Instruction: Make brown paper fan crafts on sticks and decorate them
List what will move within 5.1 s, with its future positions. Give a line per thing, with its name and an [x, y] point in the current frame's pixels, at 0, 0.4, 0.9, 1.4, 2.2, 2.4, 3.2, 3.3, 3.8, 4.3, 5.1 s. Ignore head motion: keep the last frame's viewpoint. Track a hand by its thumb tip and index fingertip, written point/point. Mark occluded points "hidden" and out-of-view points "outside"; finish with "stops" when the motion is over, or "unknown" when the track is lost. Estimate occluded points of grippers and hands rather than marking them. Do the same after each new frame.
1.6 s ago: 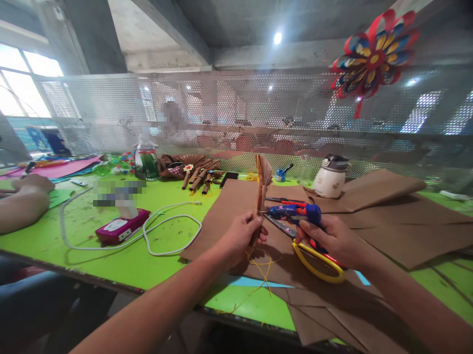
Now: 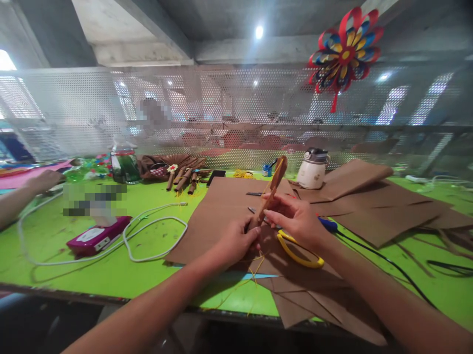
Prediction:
brown paper fan on a stick with yellow string: [268, 200] [264, 199] [268, 199] [267, 199] [261, 203] [261, 202] [256, 199] [257, 199] [258, 198] [259, 196] [270, 196]
left hand: [263, 230]/[264, 230] [262, 229]/[263, 228] [260, 231]/[261, 230] [259, 232]/[259, 231] [258, 233]/[261, 238] [250, 218]/[261, 233] [250, 214]/[258, 230] [250, 214]/[258, 229] [250, 214]/[258, 231] [246, 209]/[259, 226] [265, 234]/[265, 234]
right hand: [266, 214]/[262, 203] [269, 209]/[269, 209] [273, 205]/[275, 203] [276, 206]/[279, 202] [265, 229]/[256, 228] [262, 233]/[252, 232] [260, 239]/[249, 235] [262, 238]/[251, 232] [262, 240]/[253, 235] [264, 237]/[252, 231] [271, 224]/[261, 205]

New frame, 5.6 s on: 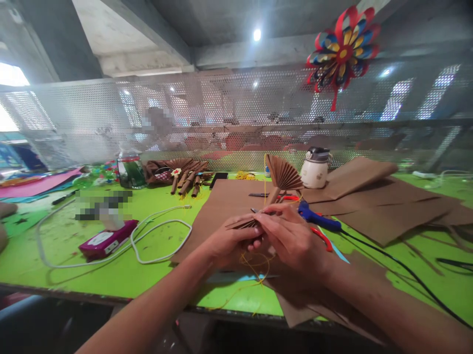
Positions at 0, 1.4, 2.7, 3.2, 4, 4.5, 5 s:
brown paper fan on a stick with yellow string: [273, 197] [268, 199] hidden hidden [260, 194] [268, 192] [270, 194]
left hand: [262, 232]/[267, 224] [255, 218]/[265, 225] unknown
right hand: [268, 234]/[253, 219] [280, 210]/[280, 196] [323, 257]/[295, 270] unknown

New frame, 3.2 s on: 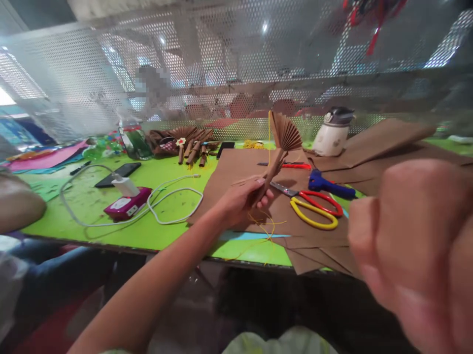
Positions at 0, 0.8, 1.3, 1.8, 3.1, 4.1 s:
brown paper fan on a stick with yellow string: hidden [271, 157] [281, 154] [283, 157] [264, 137] [237, 143]

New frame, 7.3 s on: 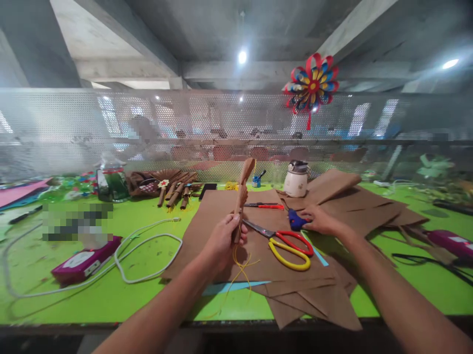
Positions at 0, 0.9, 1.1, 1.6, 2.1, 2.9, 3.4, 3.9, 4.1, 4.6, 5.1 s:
brown paper fan on a stick with yellow string: [242, 196] [261, 202] [257, 203] [251, 200] [251, 198] [250, 197] [251, 193] [250, 190] [247, 189] [243, 189] [232, 189]
left hand: [242, 216]/[244, 222] [257, 226]/[253, 235] [256, 223]/[253, 232] [253, 220]/[251, 229] [253, 220]/[254, 229] [250, 221]/[254, 227] [249, 220]/[254, 224] [244, 221]/[249, 222] [245, 220]/[248, 221] [245, 216]/[241, 212] [237, 213]/[232, 209]
right hand: [299, 222]/[297, 215] [277, 205]/[276, 206] [275, 212]/[272, 208] [262, 230]/[254, 220] [260, 239]/[248, 217] [260, 245]/[247, 219] [259, 249]/[250, 218] [256, 253]/[250, 217] [256, 253]/[250, 216] [269, 224]/[270, 199] [291, 200]/[288, 207]

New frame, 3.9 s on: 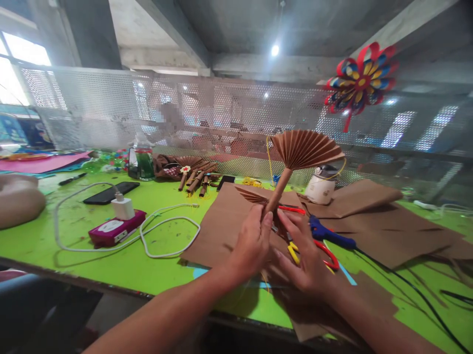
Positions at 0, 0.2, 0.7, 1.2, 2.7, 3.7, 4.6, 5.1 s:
brown paper fan on a stick with yellow string: [281, 185] [279, 182] [276, 181] [267, 180] [293, 182] [273, 180] [257, 185] [229, 198]
left hand: [271, 216]/[275, 218] [272, 215]/[274, 217] [270, 211]/[265, 206] [261, 207]/[255, 202] [284, 208]/[291, 221] [265, 191]/[272, 195] [251, 191]/[257, 191] [229, 197]/[231, 198]
right hand: [279, 252]/[279, 213] [280, 251]/[279, 212] [295, 224]/[300, 198] [322, 203]/[316, 209] [272, 243]/[269, 248] [275, 238]/[270, 254] [262, 258]/[262, 278] [296, 272]/[288, 280]

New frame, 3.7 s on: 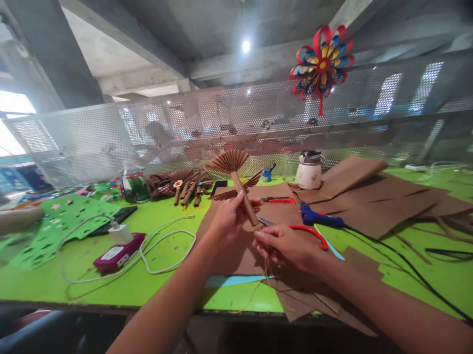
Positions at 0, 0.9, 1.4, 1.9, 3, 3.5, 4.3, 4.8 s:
brown paper fan on a stick with yellow string: [238, 186] [229, 192] [216, 205] [213, 210] stops
scissors with red and yellow handles: [296, 232] [296, 232] [296, 232] [296, 232] [287, 234] [291, 233] [316, 205] [315, 207]
large brown paper sheet: [262, 218] [262, 218] [262, 218] [262, 218] [262, 218] [248, 240] [255, 226] [257, 224]
left hand: [244, 194]/[251, 196] [234, 195]/[239, 194] [220, 204]/[221, 205] [220, 212]/[211, 215] [222, 263]/[211, 267] [254, 269]/[263, 264] [258, 239]/[248, 252] [255, 232]/[248, 244]
right hand: [256, 236]/[257, 251] [248, 256]/[253, 274] [269, 264]/[268, 272] unknown

